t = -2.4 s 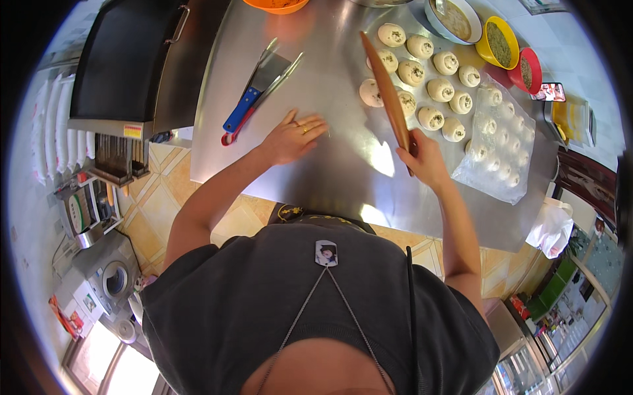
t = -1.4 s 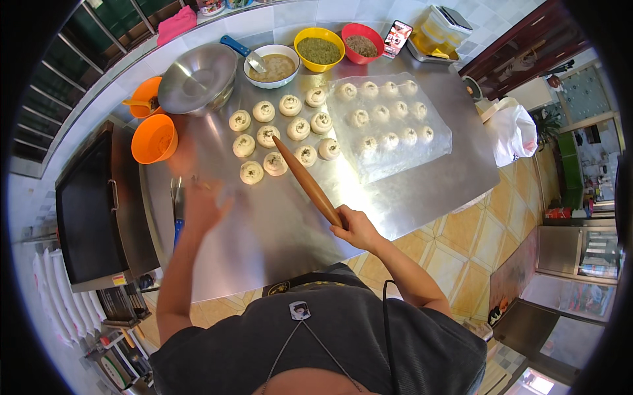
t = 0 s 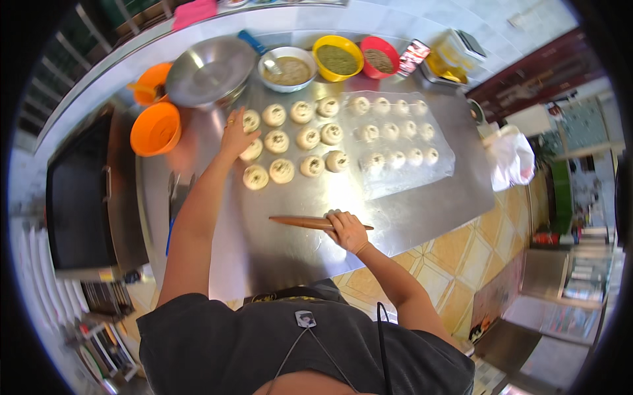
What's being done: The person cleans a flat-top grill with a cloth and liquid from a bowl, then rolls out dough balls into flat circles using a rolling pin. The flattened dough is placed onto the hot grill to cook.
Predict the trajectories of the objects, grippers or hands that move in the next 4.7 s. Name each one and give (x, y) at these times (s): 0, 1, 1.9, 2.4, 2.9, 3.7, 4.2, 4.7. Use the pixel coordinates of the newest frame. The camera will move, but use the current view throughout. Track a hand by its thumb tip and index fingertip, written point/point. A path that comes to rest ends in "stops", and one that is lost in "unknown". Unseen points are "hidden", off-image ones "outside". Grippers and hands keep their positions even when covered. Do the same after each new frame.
wooden rolling pin: (318, 223) (322, 211) (323, 210) (327, 211) (327, 213) (324, 210) (323, 210) (276, 233)
seasoned dough piece: (249, 120) (243, 236) (247, 236) (255, 242) (253, 238) (252, 236) (251, 244) (248, 241)
blue-handled metal spatula: (174, 217) (174, 217) (174, 217) (174, 217) (174, 217) (181, 201) (178, 214) (178, 214)
left hand: (259, 132)/(242, 107) (247, 249)/(247, 226) (260, 216)/(258, 198) (269, 224)/(256, 201) (274, 220)/(260, 197) (188, 219)/(168, 198) (272, 220)/(258, 195) (225, 211)/(215, 191)
right hand: (327, 231)/(330, 215) (329, 221)/(334, 210) (335, 217)/(337, 205) (338, 220)/(338, 207) (339, 221)/(339, 205) (338, 219)/(337, 205) (337, 221)/(336, 205) (294, 244)/(288, 226)

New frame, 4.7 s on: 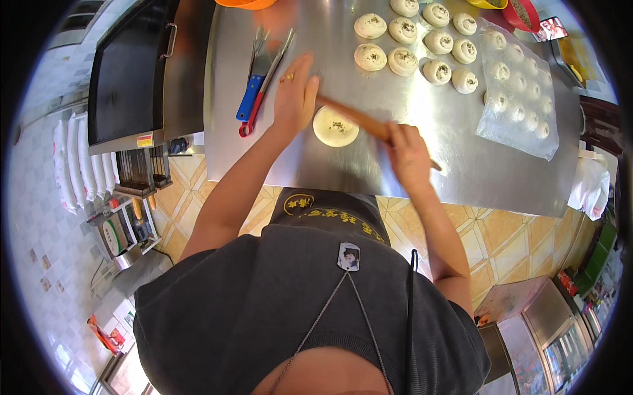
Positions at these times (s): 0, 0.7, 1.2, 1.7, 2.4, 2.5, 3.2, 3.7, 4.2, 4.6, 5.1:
wooden rolling pin: (374, 126) (349, 116) (357, 99) (345, 154) (355, 122) (349, 130) (358, 122) (338, 169) (337, 183) (355, 125) (360, 114)
seasoned dough piece: (336, 125) (338, 122) (341, 115) (338, 121) (339, 134) (339, 134) (340, 132) (340, 131) (337, 138) (340, 136) (341, 132)
left hand: (319, 84)/(311, 60) (336, 85)/(320, 55) (340, 65)/(323, 36) (342, 113)/(335, 99) (340, 85)/(328, 55) (335, 103)/(325, 70) (347, 82)/(337, 49) (337, 121)/(334, 94) (331, 124)/(315, 130) (340, 85)/(328, 57) (340, 78)/(326, 47)
right hand: (388, 147)/(391, 123) (358, 105)/(385, 80) (366, 82)/(397, 61) (363, 162)/(359, 148) (366, 121)/(395, 97) (358, 131)/(385, 106) (379, 110)/(409, 92) (360, 181)/(357, 165) (370, 196)/(363, 177) (373, 118)/(397, 95) (379, 104)/(406, 84)

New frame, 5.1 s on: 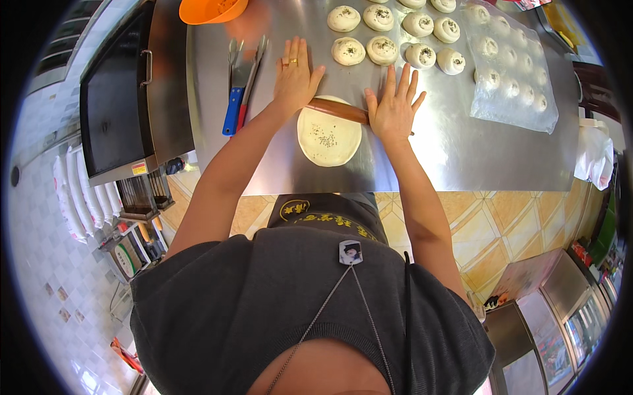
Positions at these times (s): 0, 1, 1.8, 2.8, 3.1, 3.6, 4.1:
wooden rolling pin: (346, 112) (331, 171) (347, 110) (328, 167) (329, 181) (337, 149) (335, 136)
left hand: (322, 77)/(302, 47) (297, 136)/(288, 134) (317, 77)/(299, 50) (323, 113)/(317, 99) (333, 123)/(322, 123) (312, 129)/(298, 102) (308, 112)/(290, 85)
right hand: (365, 98)/(389, 74) (365, 181)/(355, 164) (369, 96)/(390, 73) (357, 173)/(349, 160) (357, 185)/(350, 172) (357, 158)/(363, 136) (355, 138)/(365, 110)

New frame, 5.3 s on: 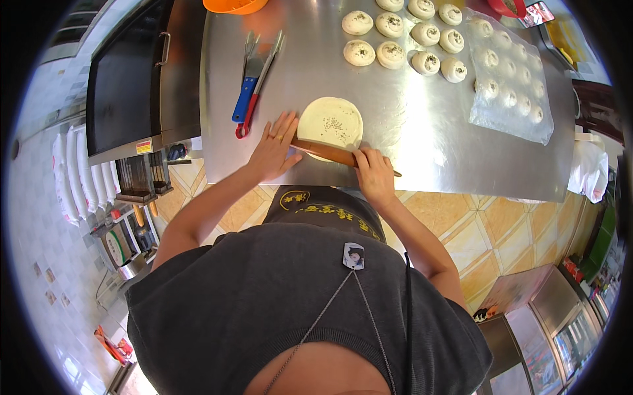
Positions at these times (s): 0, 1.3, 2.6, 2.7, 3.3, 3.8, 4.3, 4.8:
seasoned dough piece: (330, 127) (195, 107) (150, 104) (152, 103) (158, 101) (152, 104) stops
left hand: (299, 154)/(295, 119) (163, 123)/(168, 117) (143, 121)/(141, 113) (142, 121)/(141, 113) (136, 111)/(136, 105) (136, 116)/(136, 113) (130, 119)/(134, 119) (134, 122)/(137, 122)
right hand: (356, 171)/(356, 152) (178, 80)/(180, 92) (155, 99)/(152, 102) (158, 101)/(156, 104) (154, 81)/(160, 77) (149, 87)/(156, 86) (148, 80)/(154, 76) (147, 84)/(153, 80)

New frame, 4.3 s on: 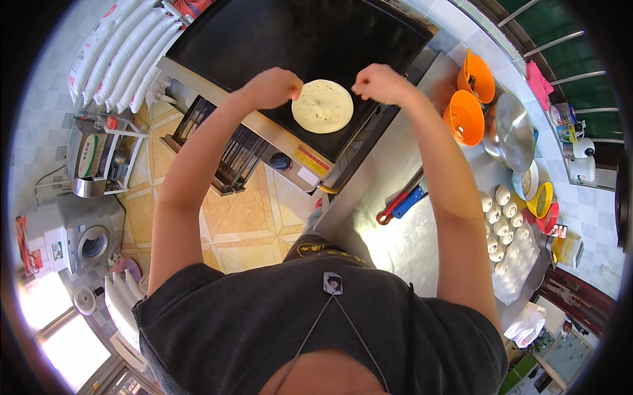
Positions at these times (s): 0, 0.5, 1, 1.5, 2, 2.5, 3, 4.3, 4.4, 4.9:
wooden rolling pin: hidden hidden hidden (463, 245) (463, 245) (457, 246) (461, 260) (462, 258) (456, 260) (434, 248)
seasoned dough piece: (472, 221) (472, 221) (472, 221) (472, 221) (472, 221) (472, 221) (453, 235) (431, 251) (434, 246) (435, 242)
blue-handled metal spatula: (420, 192) (420, 192) (420, 192) (418, 185) (435, 161) (445, 169) stops
left hand: (287, 93)/(289, 97) (286, 100)/(287, 103) (286, 91)/(289, 91) (395, 208)/(394, 192) (408, 184)/(405, 161) (441, 211)/(453, 188) (440, 235)/(452, 224) (443, 239)/(451, 217) (447, 226)/(454, 203) (434, 228)/(441, 204)
right hand: (353, 91)/(357, 93) (349, 93)/(352, 95) (403, 88)/(404, 97) (425, 218)/(426, 217) (452, 261)/(455, 257) (457, 262)/(464, 254) (461, 274)/(469, 268) (454, 272)/(467, 263) (450, 274)/(462, 264) (440, 248)/(458, 238)

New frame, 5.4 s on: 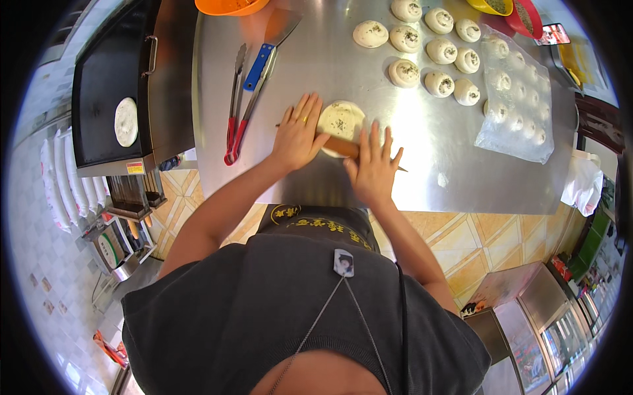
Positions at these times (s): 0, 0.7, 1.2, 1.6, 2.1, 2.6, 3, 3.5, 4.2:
wooden rolling pin: (341, 146) (346, 161) (345, 147) (339, 148) (344, 121) (344, 152) (342, 175) (349, 110) (339, 156)
left hand: (331, 115)/(321, 83) (348, 109)/(337, 98) (319, 121)/(308, 97) (322, 121)/(309, 89) (327, 102)/(315, 69) (331, 112)/(324, 84) (340, 118)/(328, 111) (323, 82)/(308, 54) (316, 137)/(307, 104)
right hand: (351, 146)/(371, 116) (372, 164)/(367, 154) (360, 157)/(370, 134) (346, 154)/(364, 122) (353, 128)/(374, 100) (372, 162)/(369, 151) (372, 184)/(370, 169) (364, 105)/(388, 79) (359, 166)/(362, 149)

